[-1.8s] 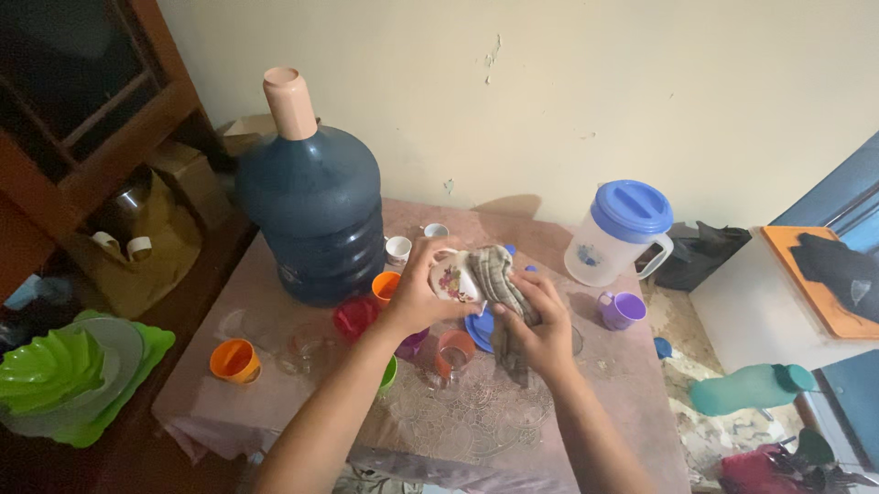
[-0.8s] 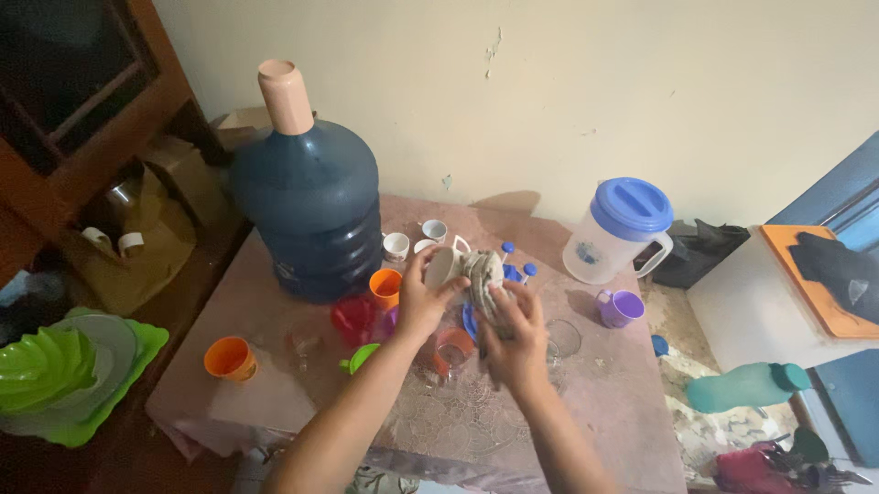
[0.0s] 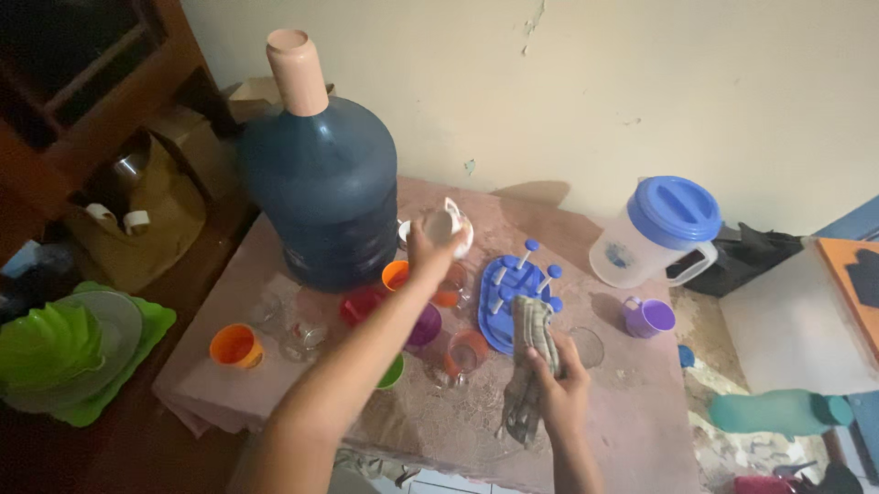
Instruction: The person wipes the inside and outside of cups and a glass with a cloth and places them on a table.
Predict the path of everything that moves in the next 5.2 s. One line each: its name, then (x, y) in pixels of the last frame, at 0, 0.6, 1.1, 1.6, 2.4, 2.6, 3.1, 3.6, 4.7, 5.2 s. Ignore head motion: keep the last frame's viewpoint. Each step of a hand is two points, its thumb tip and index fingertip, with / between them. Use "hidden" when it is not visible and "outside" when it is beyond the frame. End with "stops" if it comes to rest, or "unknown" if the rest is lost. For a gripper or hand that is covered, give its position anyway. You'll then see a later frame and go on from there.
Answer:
white floral teacup: (449, 231) (425, 194) (404, 206) (418, 216) stops
white floral teacup: (405, 233) (405, 233) (405, 233) (405, 233) (427, 215) (458, 207) (511, 298) (471, 347) (454, 379) (483, 398)
grey checked cloth: (530, 357) (551, 402) (562, 400) (565, 392) (572, 398) (568, 393) (559, 320) (512, 346) (501, 370) (511, 384)
left hand: (466, 232)/(432, 215) (428, 207)/(421, 181) (403, 204)/(396, 195) (421, 235)/(408, 213) (425, 222)/(422, 206) (454, 231)/(451, 195) (504, 309)/(509, 255) (475, 319)/(463, 273) (464, 302)/(457, 284) (486, 317)/(472, 297)
right hand: (529, 353)/(541, 330) (550, 420)/(566, 397) (551, 425)/(565, 395) (559, 412)/(579, 387) (566, 412)/(582, 388) (574, 392)/(593, 368) (559, 326)/(586, 291) (503, 358)/(534, 317) (491, 389)/(518, 352) (504, 406)/(532, 369)

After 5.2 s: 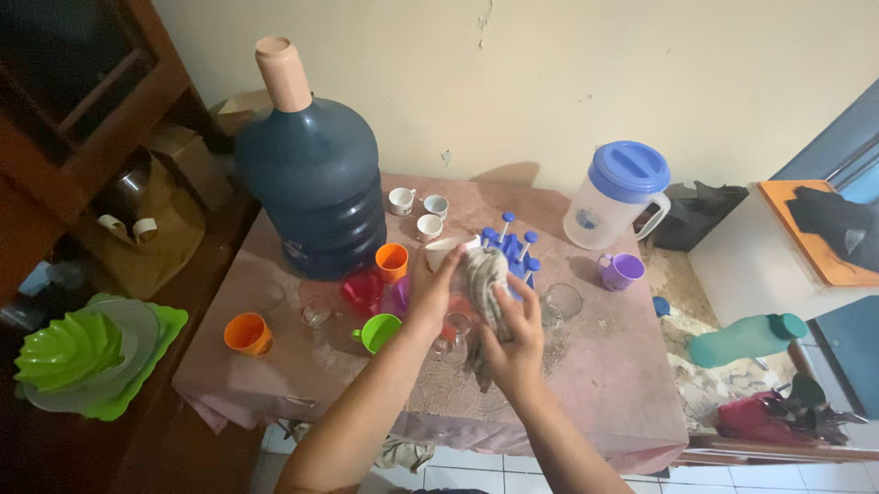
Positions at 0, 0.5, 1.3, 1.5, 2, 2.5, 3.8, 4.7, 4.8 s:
white floral teacup: (448, 257) (466, 244) (460, 233) (466, 231) (475, 223) (479, 223) (498, 232) (504, 255) (500, 255)
grey checked cloth: (486, 296) (504, 279) (494, 275) (503, 248) (497, 272) (497, 268) (509, 263) (539, 307) (544, 307)
left hand: (462, 250)/(451, 243) (469, 233)/(458, 224) (466, 236)/(455, 233) (471, 245)/(467, 235) (466, 237)/(477, 233) (461, 233)/(478, 227) (469, 245)/(492, 237) (456, 250)/(491, 241) (459, 252)/(493, 246)
right hand: (484, 316)/(500, 280) (497, 287)/(518, 255) (485, 303)/(504, 272) (497, 279)/(513, 244) (481, 296)/(496, 271) (483, 289)/(496, 274) (503, 291)/(508, 295) (549, 300)/(555, 264) (557, 290)/(549, 261)

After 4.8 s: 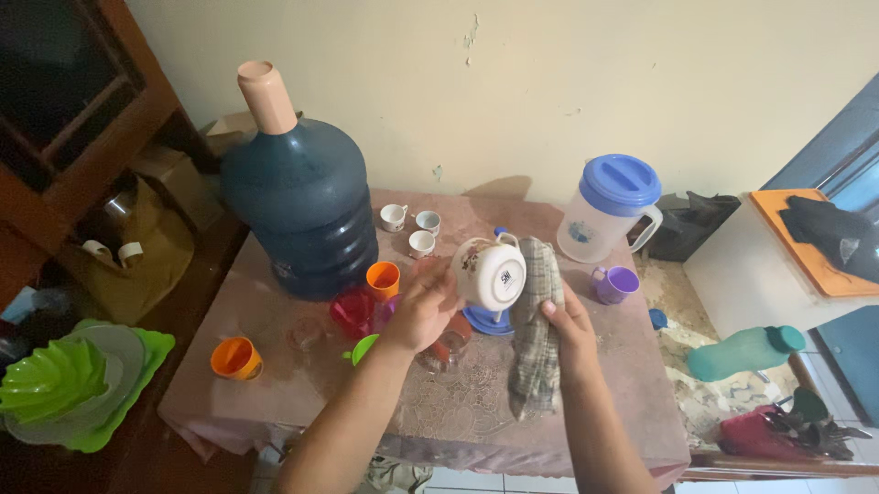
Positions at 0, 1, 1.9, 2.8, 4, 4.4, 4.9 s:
white floral teacup: (489, 273) (476, 277) (462, 258) (456, 265) (459, 245) (444, 216) (448, 231)
grey checked cloth: (537, 322) (537, 322) (500, 304) (502, 296) (488, 243) (476, 273) (486, 261)
left hand: (447, 271)/(482, 263) (428, 266)/(460, 258) (451, 268)/(449, 276) (441, 269)/(435, 231) (446, 221)/(460, 222) (425, 200)/(435, 202) (427, 210)/(445, 214)
right hand: (549, 306)/(541, 275) (533, 335)/(544, 294) (501, 331)/(507, 287) (495, 304)/(514, 263) (482, 248)/(494, 213) (469, 278)/(485, 246) (479, 270)/(489, 236)

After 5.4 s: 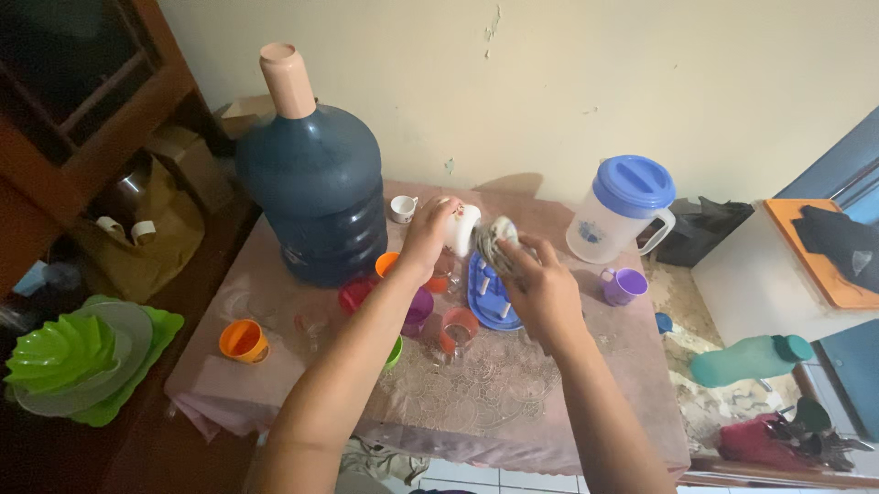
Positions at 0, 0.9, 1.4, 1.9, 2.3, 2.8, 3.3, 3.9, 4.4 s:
white floral teacup: (460, 228) (465, 230) (465, 232) (464, 232) (463, 229) (462, 227) (475, 250) stops
left hand: (448, 202)/(458, 204) (450, 204)/(461, 212) (452, 204)/(461, 210) (449, 204)/(467, 213) (448, 207)/(465, 219) (443, 204)/(458, 208) (467, 222)/(482, 223) (456, 213)/(477, 221) (456, 217)/(474, 224)
right hand: (504, 280)/(499, 243) (501, 275)/(500, 238) (500, 280)/(503, 244) (495, 265)/(506, 231) (482, 279)/(487, 247) (490, 277)/(503, 247) (505, 258)/(516, 223) (499, 274)/(512, 241) (500, 272)/(516, 242)

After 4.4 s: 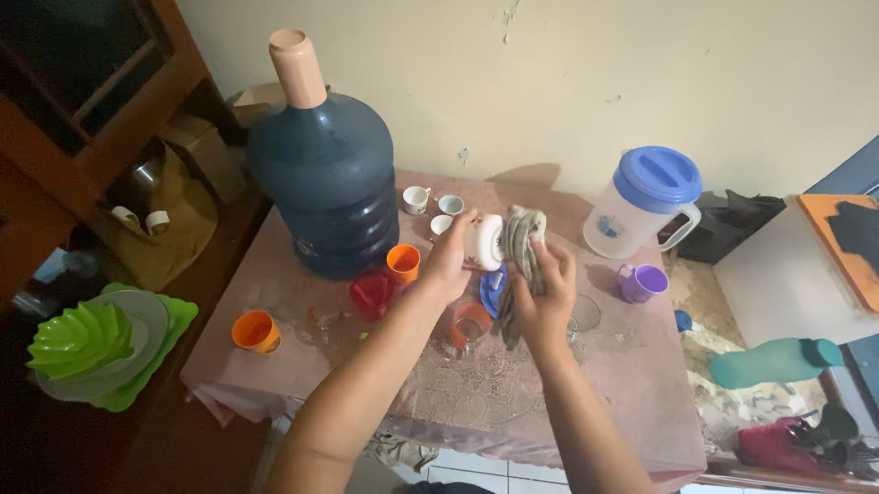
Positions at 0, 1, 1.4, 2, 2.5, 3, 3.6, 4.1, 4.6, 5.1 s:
white floral teacup: (483, 243) (492, 243) (484, 241) (484, 247) (486, 226) (471, 218) (470, 222) (463, 232) (470, 225) (469, 210)
grey checked cloth: (522, 258) (525, 265) (508, 261) (515, 249) (520, 289) (513, 271) (513, 267) (505, 251) (513, 232) (515, 249)
left hand: (469, 212)/(487, 220) (479, 217)/(491, 215) (472, 215)/(487, 217) (472, 219)/(487, 221) (492, 240)/(449, 188) (466, 221)/(450, 193) (467, 227)/(455, 210) (450, 216)/(451, 208) (455, 213)/(458, 202) (483, 224)/(458, 192)
right hand: (512, 271)/(530, 241) (517, 282)/(536, 250) (504, 290)/(517, 258) (511, 272)/(526, 239) (517, 293)/(538, 262) (503, 287)/(518, 253) (503, 282)/(521, 250) (499, 279)/(512, 241) (504, 256)/(521, 220) (502, 271)/(522, 237)

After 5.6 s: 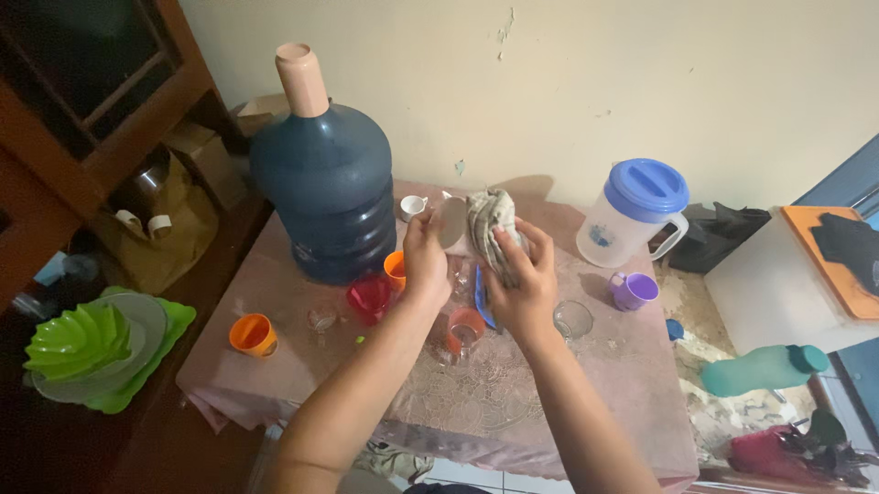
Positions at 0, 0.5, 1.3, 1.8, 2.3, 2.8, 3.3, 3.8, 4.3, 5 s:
white floral teacup: (459, 226) (459, 226) (450, 224) (461, 248) (455, 240) (455, 240) (452, 238) (457, 239) (463, 249) (468, 261)
grey checked cloth: (493, 239) (486, 253) (490, 242) (512, 257) (488, 257) (526, 285) (502, 262) (510, 255) (533, 281) (527, 253)
left hand: (437, 218)/(438, 208) (435, 222)/(440, 219) (422, 213)/(462, 208) (431, 221)/(464, 213) (432, 216)/(472, 213) (450, 230)/(453, 196) (432, 230)/(457, 218) (445, 225)/(459, 221) (474, 281)/(455, 220) (465, 295)/(489, 246)
right hand: (486, 263)/(499, 228) (478, 283)/(486, 254) (482, 270)/(494, 239) (507, 256)/(512, 222) (496, 293)/(493, 255) (527, 295)/(526, 257) (501, 293)/(504, 261) (502, 283)/(500, 252) (533, 283)/(536, 246) (536, 282)/(520, 244)

